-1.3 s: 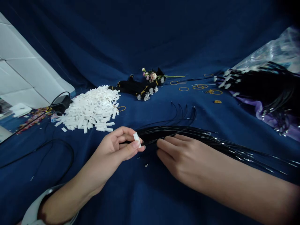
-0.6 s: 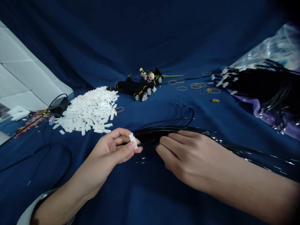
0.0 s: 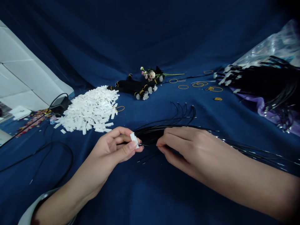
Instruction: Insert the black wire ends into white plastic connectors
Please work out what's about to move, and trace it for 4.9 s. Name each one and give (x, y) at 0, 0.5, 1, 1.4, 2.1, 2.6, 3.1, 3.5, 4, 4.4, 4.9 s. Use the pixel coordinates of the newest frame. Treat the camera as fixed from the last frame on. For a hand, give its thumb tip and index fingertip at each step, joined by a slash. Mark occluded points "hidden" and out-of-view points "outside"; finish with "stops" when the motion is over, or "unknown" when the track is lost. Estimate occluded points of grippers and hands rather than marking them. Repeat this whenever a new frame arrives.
white plastic connector: (135, 140) (135, 141) (139, 144) (135, 141) (139, 147) (127, 132) (131, 136) (135, 142) (138, 145) (139, 148) (129, 134)
small bunch of black wires: (163, 126) (163, 126) (166, 127) (161, 126) (164, 126) (156, 121) (157, 123) (160, 126) (161, 127) (165, 131) (157, 124)
thin black wire: hidden hidden hidden hidden hidden hidden (155, 154) (157, 148) (155, 149) (151, 154) hidden
left hand: (140, 139)/(135, 137) (141, 139)/(136, 138) (146, 144)/(141, 143) (143, 141)/(136, 137) (147, 146)/(141, 141) (130, 132)/(126, 129) (135, 135)/(132, 132) (143, 140)/(138, 137) (144, 142)/(140, 139) (148, 145)/(143, 145) (136, 132)/(130, 131)
right hand: (163, 145)/(167, 154) (166, 147)/(168, 157) (165, 147)/(159, 153) (160, 146)/(157, 150) (160, 146)/(159, 156) (157, 157)/(153, 159) (166, 153)/(160, 161) (172, 150)/(159, 153) (170, 153)/(156, 156) (165, 158)/(155, 164) (157, 150)/(159, 158)

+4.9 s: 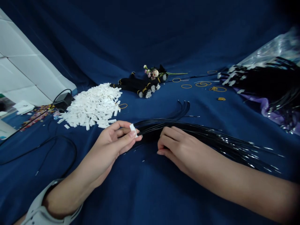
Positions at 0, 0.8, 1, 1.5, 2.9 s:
white plastic connector: (134, 130) (138, 136) (138, 136) (142, 140) (144, 145)
small bunch of black wires: (162, 121) (163, 124) (164, 124) (168, 125) (169, 132)
thin black wire: (158, 154) (167, 142) (166, 143) (159, 149) (154, 154)
left hand: (141, 129)/(134, 127) (144, 135)/(138, 133) (145, 135)/(139, 132) (149, 137)/(143, 135) (152, 143)/(148, 141)
right hand: (160, 147)/(162, 154) (179, 141)/(174, 148) (174, 142)/(172, 150) (169, 148)/(165, 153) (163, 154)/(167, 166)

